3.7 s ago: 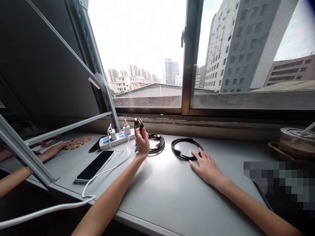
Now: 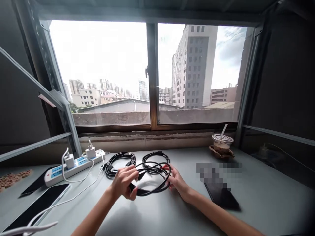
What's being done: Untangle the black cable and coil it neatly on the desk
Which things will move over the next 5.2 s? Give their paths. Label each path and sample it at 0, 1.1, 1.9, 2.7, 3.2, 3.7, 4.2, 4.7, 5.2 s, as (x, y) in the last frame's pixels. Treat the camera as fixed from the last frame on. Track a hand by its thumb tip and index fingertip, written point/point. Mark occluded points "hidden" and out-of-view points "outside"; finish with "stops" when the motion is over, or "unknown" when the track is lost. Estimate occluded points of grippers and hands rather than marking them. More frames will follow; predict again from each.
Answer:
black HDMI cable: (150, 178) (156, 188) (150, 198) (146, 198) (148, 203) (147, 197) (150, 192) (153, 196) (167, 183)
left hand: (138, 187)/(135, 187) (154, 213)/(147, 197) (140, 178)/(133, 181) (145, 176)/(135, 187) (143, 172)/(142, 175) (144, 171)/(140, 178) (145, 172)/(139, 186) (153, 172)/(143, 183) (155, 166)/(151, 172)
right hand: (164, 179)/(162, 171) (167, 175)/(166, 175) (169, 196)/(162, 193) (166, 202)/(159, 200) (165, 199)/(156, 195) (165, 197)/(157, 196) (165, 186)/(162, 186) (161, 183)/(159, 181) (171, 170)/(172, 169)

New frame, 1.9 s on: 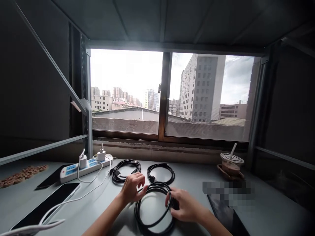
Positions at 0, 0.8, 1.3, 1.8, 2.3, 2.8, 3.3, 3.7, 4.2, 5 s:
black HDMI cable: (155, 208) (151, 208) (152, 214) (152, 207) (155, 203) (158, 207) (174, 195) (179, 196) (177, 206) (177, 202)
left hand: (147, 185)/(140, 188) (151, 185)/(140, 194) (150, 181)/(148, 183) (151, 179)/(147, 187) (151, 180)/(144, 194) (160, 181)/(149, 191) (163, 175)/(159, 181) (159, 180)/(161, 183) (160, 185)/(164, 182) (162, 184)/(168, 181)
right hand: (174, 210)/(167, 206) (171, 216)/(164, 213) (171, 213)/(161, 206) (170, 210)/(162, 208) (171, 199)/(167, 198) (167, 194)/(165, 193) (179, 182)/(179, 181) (186, 172)/(185, 183) (189, 201)/(185, 202) (177, 177)/(160, 193)

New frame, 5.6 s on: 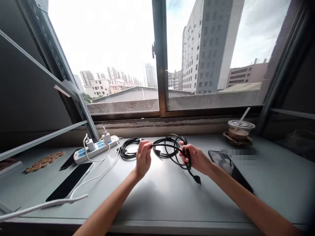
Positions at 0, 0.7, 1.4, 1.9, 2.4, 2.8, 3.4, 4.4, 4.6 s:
black HDMI cable: (176, 152) (185, 161) (186, 185) (180, 174) (179, 165) (179, 156) (173, 161) (181, 140) (175, 131)
left hand: (150, 147)/(153, 146) (167, 154)/(172, 151) (178, 198)/(172, 174) (176, 182)/(161, 181) (176, 179)/(158, 176) (175, 176)/(158, 172) (165, 160)/(156, 165) (159, 151)/(172, 158) (187, 197)/(191, 181)
right hand: (182, 147)/(181, 146) (179, 148)/(172, 151) (184, 201)/(171, 211) (171, 175)/(182, 190) (185, 142)/(192, 153) (196, 132)/(196, 141) (193, 134)/(186, 133) (210, 84)/(199, 82) (211, 86)/(200, 83)

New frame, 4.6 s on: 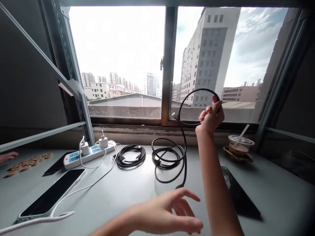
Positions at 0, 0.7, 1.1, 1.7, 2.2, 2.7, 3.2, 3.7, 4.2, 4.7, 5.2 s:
black HDMI cable: (181, 141) (200, 131) (176, 127) (163, 126) (157, 124) (175, 122) (172, 132) (178, 119) (166, 129) (169, 135) (167, 137)
left hand: (201, 217)/(200, 198) (191, 133)/(189, 129) (152, 113)/(148, 117) (149, 104)/(150, 111) (140, 98)/(143, 108) (147, 103)/(141, 113) (166, 116)/(154, 124) (145, 111)/(138, 119) (165, 115)/(164, 122) (169, 135)/(169, 130) (159, 116)/(160, 119)
right hand: (220, 99)/(209, 96) (231, 92)/(222, 94) (231, 103)/(225, 105) (182, 116)/(182, 123) (159, 138)/(168, 140) (184, 119)/(184, 124) (179, 116)/(175, 115) (200, 113)/(198, 112) (185, 114)/(183, 110) (190, 111)/(184, 109) (184, 130)/(181, 125)

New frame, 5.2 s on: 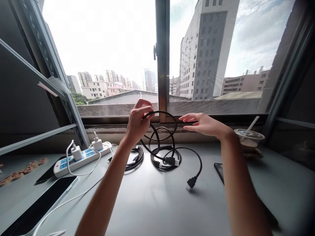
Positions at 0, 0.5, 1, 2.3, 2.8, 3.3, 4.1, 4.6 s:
black HDMI cable: (162, 139) (169, 145) (177, 124) (181, 145) (182, 140) (184, 129) (175, 120) (157, 117)
left hand: (152, 114)/(153, 118) (147, 116)/(156, 122) (137, 110)/(155, 111) (144, 154)/(156, 140) (161, 141)/(165, 152) unknown
right hand: (184, 128)/(180, 122) (167, 140)/(166, 127) (201, 98)/(198, 88) (194, 106)/(183, 102) (191, 102)/(182, 97) (179, 107)/(164, 106) (178, 111)/(178, 81) (168, 127)/(161, 129)

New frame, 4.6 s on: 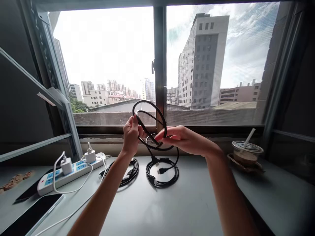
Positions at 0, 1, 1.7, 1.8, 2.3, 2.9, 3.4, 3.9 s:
black HDMI cable: (152, 130) (193, 152) (158, 140) (156, 140) (162, 138) (188, 137) (192, 149) (198, 152)
right hand: (162, 141)/(155, 142) (206, 119)/(207, 121) (170, 144)/(167, 145) (166, 148)/(165, 147) (186, 121)/(184, 117) (235, 115)/(236, 114) (223, 110)/(223, 108) (228, 99)/(229, 99)

